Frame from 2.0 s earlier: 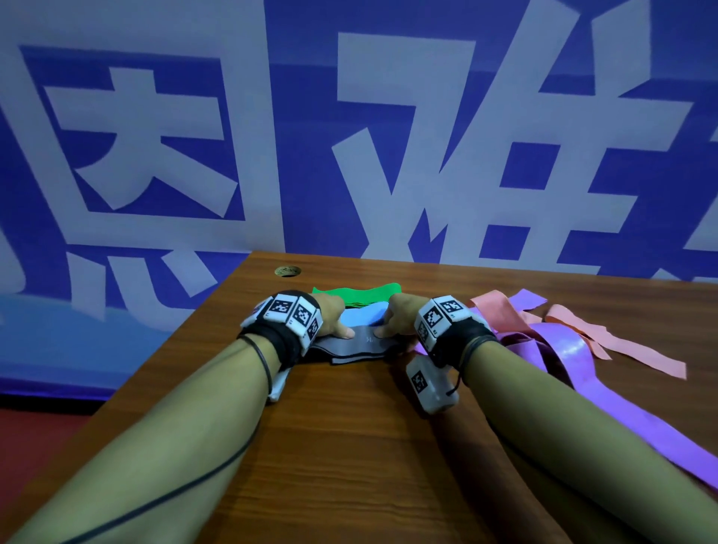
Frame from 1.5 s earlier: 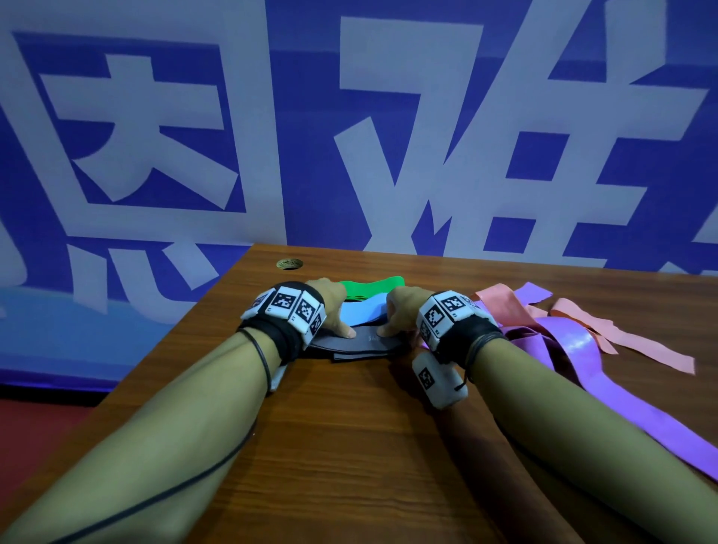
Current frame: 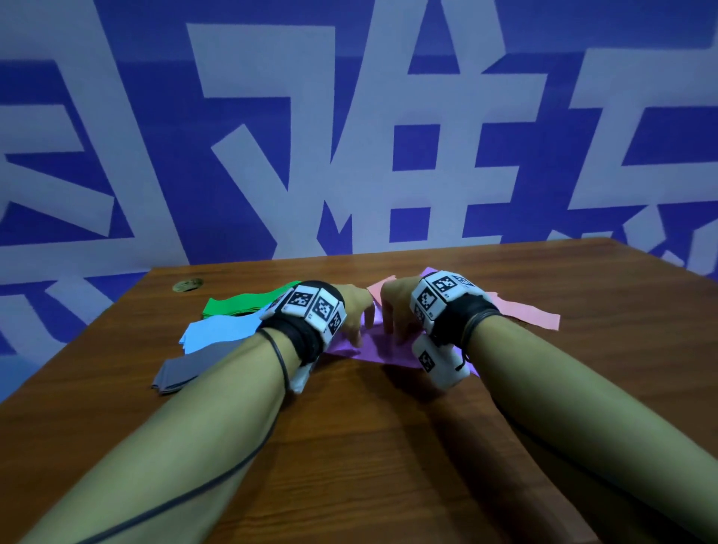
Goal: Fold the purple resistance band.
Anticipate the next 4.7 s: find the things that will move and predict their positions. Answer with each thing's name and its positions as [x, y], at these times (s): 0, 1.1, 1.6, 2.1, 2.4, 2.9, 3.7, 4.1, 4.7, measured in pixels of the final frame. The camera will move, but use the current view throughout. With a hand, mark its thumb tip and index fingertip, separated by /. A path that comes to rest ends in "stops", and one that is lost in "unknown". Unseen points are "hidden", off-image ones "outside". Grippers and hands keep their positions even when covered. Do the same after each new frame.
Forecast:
purple resistance band: [376, 345] [377, 245] [364, 218] [356, 210] [349, 202] [331, 184] [316, 193] [305, 196] [313, 214]
left hand: [358, 347]/[367, 327] [363, 238]/[361, 230] [360, 197]/[353, 206] [356, 177]/[374, 203] [323, 152]/[349, 171] [281, 146]/[313, 152] [223, 161]/[255, 157] [205, 166]/[237, 158] [272, 142]/[302, 152]
right hand: [396, 342]/[393, 327] [356, 258]/[356, 263] [354, 220]/[341, 233] [347, 214]/[334, 230] [345, 216]/[339, 240] [341, 227]/[340, 251] [347, 255]/[354, 277] [358, 270]/[365, 285] [361, 323]/[360, 307]

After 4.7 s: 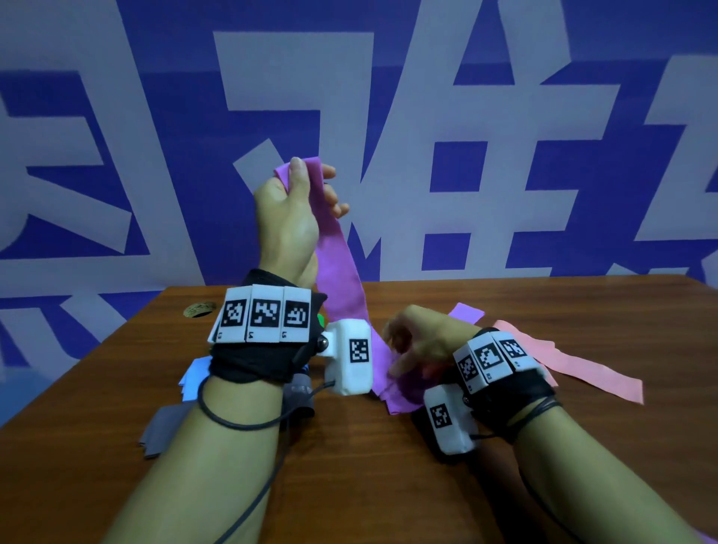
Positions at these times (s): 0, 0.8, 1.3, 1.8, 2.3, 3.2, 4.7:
purple resistance band: [340, 275] [349, 280] [369, 304] [370, 318] [373, 317] [371, 317] [374, 282]
purple resistance band: [406, 393] [412, 304] [395, 293] [398, 294] [396, 293] [394, 290] hidden
left hand: [295, 161]/[329, 174] [349, 192]/[356, 199] [389, 220]/[392, 216] [393, 232]/[408, 233] [391, 233]/[400, 230] [390, 230]/[398, 228] [392, 124]/[404, 161]
right hand: [389, 377]/[390, 356] [398, 261]/[401, 267] [399, 235]/[399, 236] [406, 229]/[413, 237] [407, 228]/[416, 233] [409, 225]/[419, 230] [376, 189]/[376, 214]

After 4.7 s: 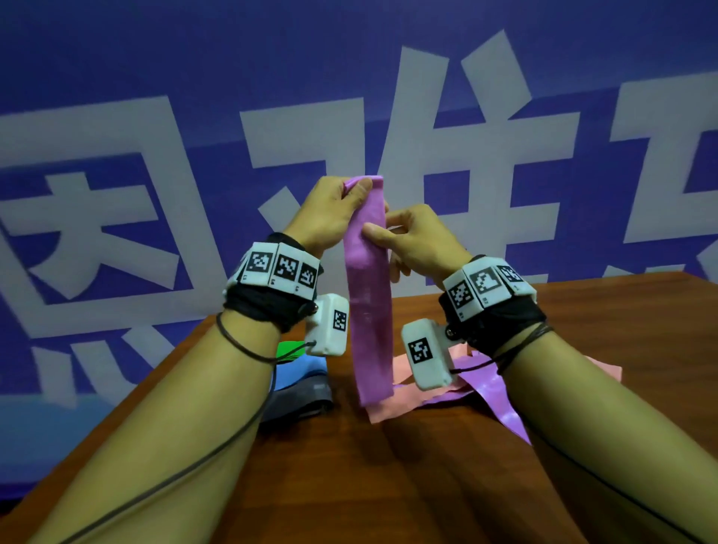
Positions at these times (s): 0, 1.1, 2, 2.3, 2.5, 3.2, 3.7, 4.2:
purple resistance band: [369, 294] [385, 318] [383, 311] [387, 318] [382, 310] [379, 307] [364, 283] [348, 275]
left hand: [371, 178]/[384, 202] [378, 220]/[397, 235] [370, 218]/[390, 240] [364, 217]/[386, 238] [364, 216]/[385, 237] [337, 212]/[361, 223] [316, 210]/[340, 219] [300, 212]/[324, 219]
right hand: [365, 225]/[367, 243] [370, 242]/[363, 271] [364, 254]/[351, 245] [361, 260]/[363, 280] [363, 261]/[355, 279] [359, 272]/[364, 299] [357, 282]/[353, 309] [358, 292]/[369, 317]

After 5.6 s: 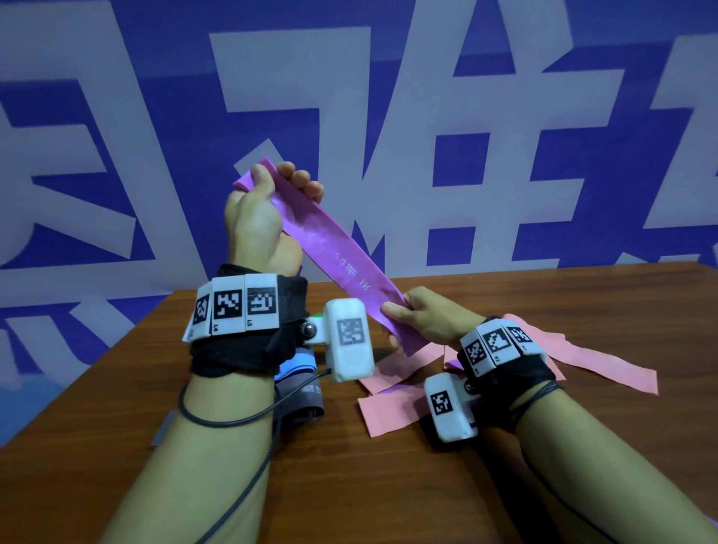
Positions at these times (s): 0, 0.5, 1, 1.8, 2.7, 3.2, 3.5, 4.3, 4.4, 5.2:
purple resistance band: [333, 251] [345, 249] [396, 288] [376, 280] [373, 277] [369, 278] [369, 279] [365, 296] [363, 296] [386, 307]
purple resistance band: hidden hidden [398, 378] [391, 373] [458, 320] [447, 274] [432, 284] [391, 301] [388, 300] [405, 281]
pink resistance band: [393, 409] [393, 409] [393, 409] [393, 409] [421, 293] [410, 380] stops
left hand: [262, 165]/[293, 171] [300, 164]/[329, 177] [428, 219]/[439, 255] [403, 200]/[417, 234] [381, 185]/[402, 216] [373, 182]/[397, 213] [369, 180]/[395, 211] [377, 199]/[394, 193] [393, 210]/[409, 210] [397, 220]/[392, 217]
right hand: [381, 303]/[390, 332] [382, 311]/[405, 335] [417, 383]/[408, 373] [413, 404]/[402, 372] [420, 277]/[408, 265] [439, 219]/[442, 210] [450, 203]/[452, 198] [406, 216]/[419, 214] [403, 219]/[415, 217] [414, 207]/[424, 214]

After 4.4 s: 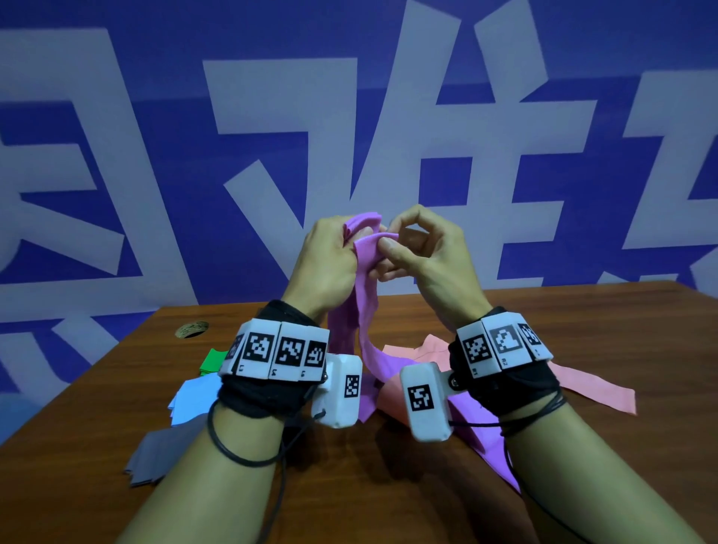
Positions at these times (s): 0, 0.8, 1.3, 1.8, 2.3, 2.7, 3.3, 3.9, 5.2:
purple resistance band: [343, 316] [366, 327] [363, 328] [364, 334] [356, 335] [364, 311] [377, 298] [390, 261] [366, 314]
purple resistance band: [368, 320] [385, 301] [386, 299] [387, 304] [374, 309] [376, 305] hidden hidden hidden
left hand: [374, 232]/[389, 232] [378, 241]/[372, 239] [380, 243]/[377, 241] [408, 236]/[387, 242] [372, 235]/[376, 229] [387, 238]/[400, 223] [382, 187]/[402, 186] [393, 108]/[412, 103] [360, 192]/[382, 228]
right hand: [382, 241]/[393, 239] [394, 230]/[403, 237] [391, 233]/[400, 242] [396, 232]/[402, 240] [389, 237]/[395, 234] [393, 233]/[396, 232] [376, 246]/[391, 257] [384, 179]/[409, 193] [345, 232]/[329, 233]

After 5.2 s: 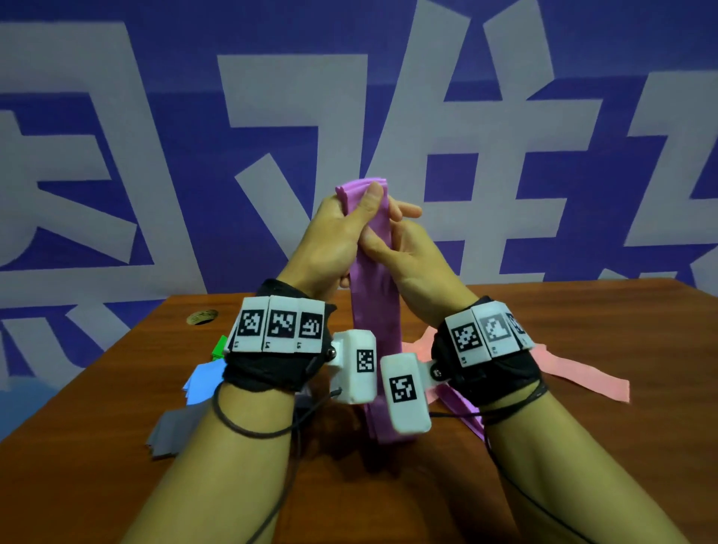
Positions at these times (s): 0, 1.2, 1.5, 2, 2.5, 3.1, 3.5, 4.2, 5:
purple resistance band: [376, 303] [377, 303] [381, 309] [383, 309] [380, 282] [363, 272] [353, 260] [340, 256] [332, 258]
left hand: [372, 187]/[392, 222] [383, 184]/[409, 218] [381, 185]/[404, 219] [366, 181]/[397, 205] [344, 175]/[375, 192] [324, 177]/[355, 191] [306, 173]/[338, 186] [280, 173]/[311, 182] [267, 172]/[298, 180]
right hand: [357, 225]/[341, 225] [366, 239]/[350, 262] [364, 238]/[361, 263] [360, 245]/[356, 264] [359, 249]/[360, 282] [355, 262]/[347, 293] [354, 270]/[353, 302] [354, 280]/[370, 311] [356, 291]/[376, 324]

